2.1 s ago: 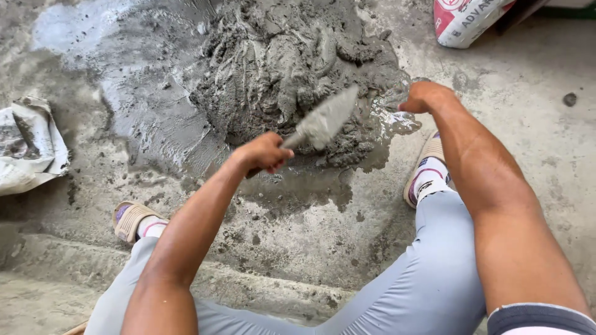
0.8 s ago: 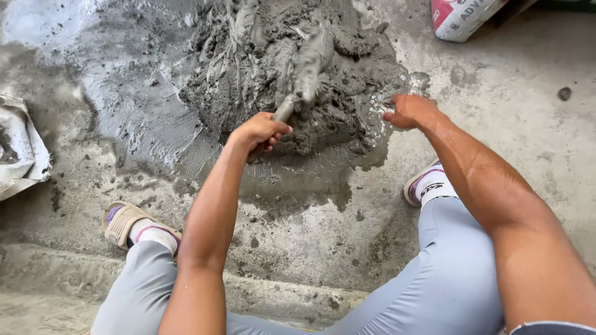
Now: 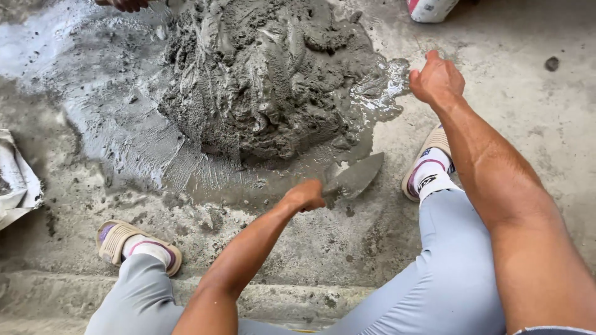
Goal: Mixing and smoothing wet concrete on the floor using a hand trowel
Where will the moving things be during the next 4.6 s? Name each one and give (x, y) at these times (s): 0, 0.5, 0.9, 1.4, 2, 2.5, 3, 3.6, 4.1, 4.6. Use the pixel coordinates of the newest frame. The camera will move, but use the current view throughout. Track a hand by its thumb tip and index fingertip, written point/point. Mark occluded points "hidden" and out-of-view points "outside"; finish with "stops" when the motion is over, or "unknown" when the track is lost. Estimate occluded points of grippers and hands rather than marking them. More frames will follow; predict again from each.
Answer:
cement-coated metal hand trowel: (346, 181) (329, 133) (266, 76) (365, 140) (351, 117) (280, 68) (391, 119) (358, 81) (304, 58) (292, 91)
left hand: (316, 203)/(317, 203) (314, 166)/(304, 165) (272, 108)/(263, 116) (353, 159)/(345, 170) (340, 137)/(333, 154) (275, 92)/(287, 107) (378, 139)/(371, 156) (356, 101)/(356, 115) (321, 86)/(324, 101) (292, 158)/(284, 165)
right hand: (417, 72)/(431, 59) (394, 88)/(402, 75) (402, 94)/(413, 84) (443, 48)/(460, 39) (427, 62)/(447, 48) (429, 68)/(448, 56) (445, 37)/(474, 17) (448, 36)/(475, 16) (369, 81)/(373, 94) (316, 110)/(324, 119)

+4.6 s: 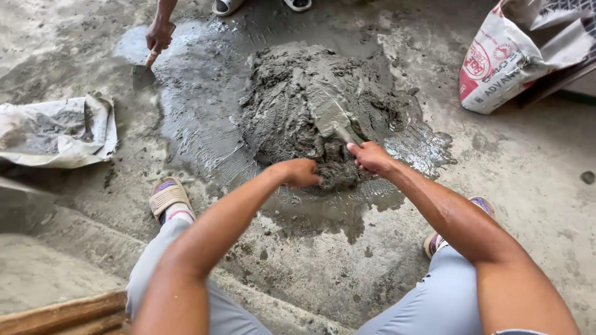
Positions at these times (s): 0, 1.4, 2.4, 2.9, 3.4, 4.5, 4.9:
cement-coated metal hand trowel: (335, 125) (307, 141) (312, 144) (335, 112) (295, 164) (346, 127) (355, 110)
left hand: (318, 179)/(307, 183) (237, 205)/(235, 198) (239, 203)/(238, 197) (240, 206)/(240, 201) (245, 192)/(244, 189) stops
right hand: (350, 146)/(353, 157) (348, 151)/(350, 143) (344, 145)/(361, 142) (361, 128)/(378, 138) (322, 174)/(337, 169) (363, 146)/(357, 164) (367, 131)/(366, 150)

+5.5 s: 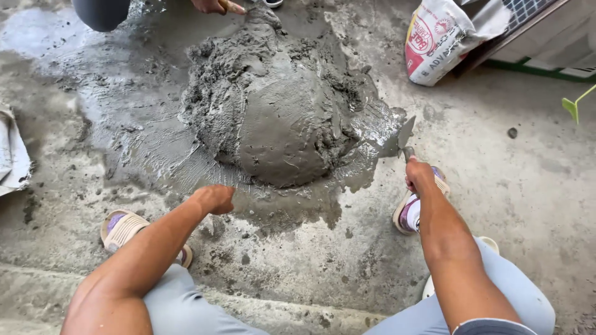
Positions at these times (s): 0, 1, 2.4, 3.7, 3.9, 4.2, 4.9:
cement-coated metal hand trowel: (406, 140) (338, 119) (355, 109) (350, 136) (354, 170) (336, 166) (294, 140)
right hand: (413, 157)/(406, 175) (345, 140)/(346, 155) (370, 126)/(370, 138) (340, 167)/(334, 181) (345, 190)/(331, 205) (326, 191)/(319, 203) (289, 179)/(293, 188)

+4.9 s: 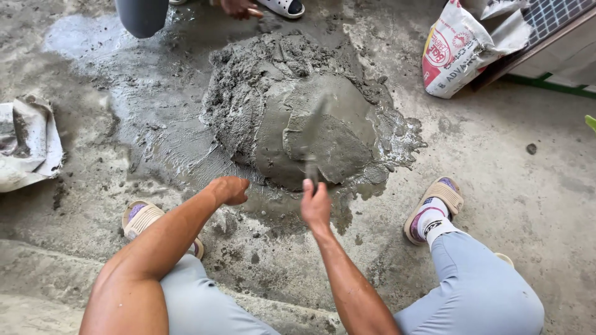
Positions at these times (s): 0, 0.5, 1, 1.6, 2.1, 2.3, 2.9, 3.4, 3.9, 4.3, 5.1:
cement-coated metal hand trowel: (312, 144) (356, 163) (319, 138) (358, 150) (352, 145) (326, 130) (318, 149) (338, 167) (333, 104) (342, 155) (346, 116)
right hand: (305, 182)/(307, 192) (352, 188)/(345, 204) (314, 174)/(319, 183) (354, 175)/(348, 188) (347, 173)/(344, 188) (324, 167)/(328, 177) (357, 163)/(364, 150) (377, 168)/(385, 159) (354, 127)/(368, 134) (380, 161)/(394, 159) (377, 134)/(391, 137)

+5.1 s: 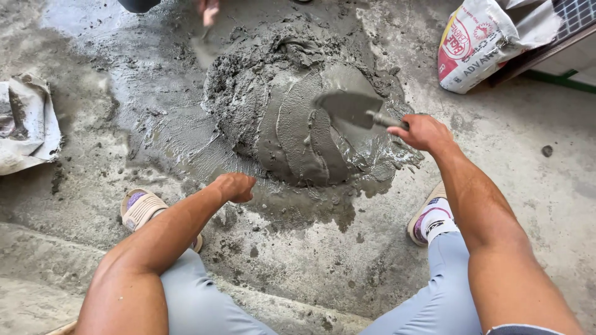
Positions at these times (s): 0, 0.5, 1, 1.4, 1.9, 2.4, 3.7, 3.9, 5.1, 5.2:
cement-coated metal hand trowel: (359, 111) (345, 141) (337, 196) (339, 194) (316, 150) (325, 113) (341, 110) (357, 112) (386, 140) (388, 139)
right hand: (391, 131)/(406, 135) (385, 154)/(400, 154) (377, 204)/(385, 195) (376, 206)/(385, 199) (349, 171)/(360, 168) (350, 140)/(360, 145) (354, 142)/(364, 151) (364, 142)/(373, 150) (394, 161)/(392, 178) (397, 160)/(395, 179)

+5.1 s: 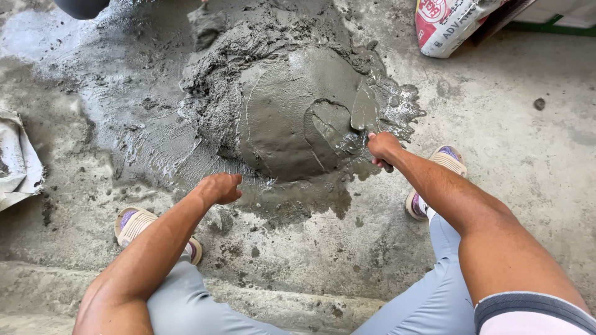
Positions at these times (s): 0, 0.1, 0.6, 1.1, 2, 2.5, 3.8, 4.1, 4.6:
cement-coated metal hand trowel: (363, 116) (365, 115) (393, 115) (364, 117) (320, 95) (290, 115) (278, 162) (268, 182) (268, 175)
left hand: (238, 195)/(237, 186) (238, 196)/(237, 187) (238, 195)/(237, 186) (241, 194)/(239, 186) (239, 196)/(238, 188) (238, 196)/(238, 187) (237, 201)/(231, 195) (228, 206)/(222, 200) (235, 204)/(230, 200)
right hand: (374, 136)/(375, 154) (377, 134)/(378, 154) (395, 135)/(396, 154) (370, 138)/(371, 154) (330, 128)/(338, 132) (314, 145)/(324, 139) (304, 186)/(315, 176) (304, 207)/(308, 191) (289, 202)/(295, 191)

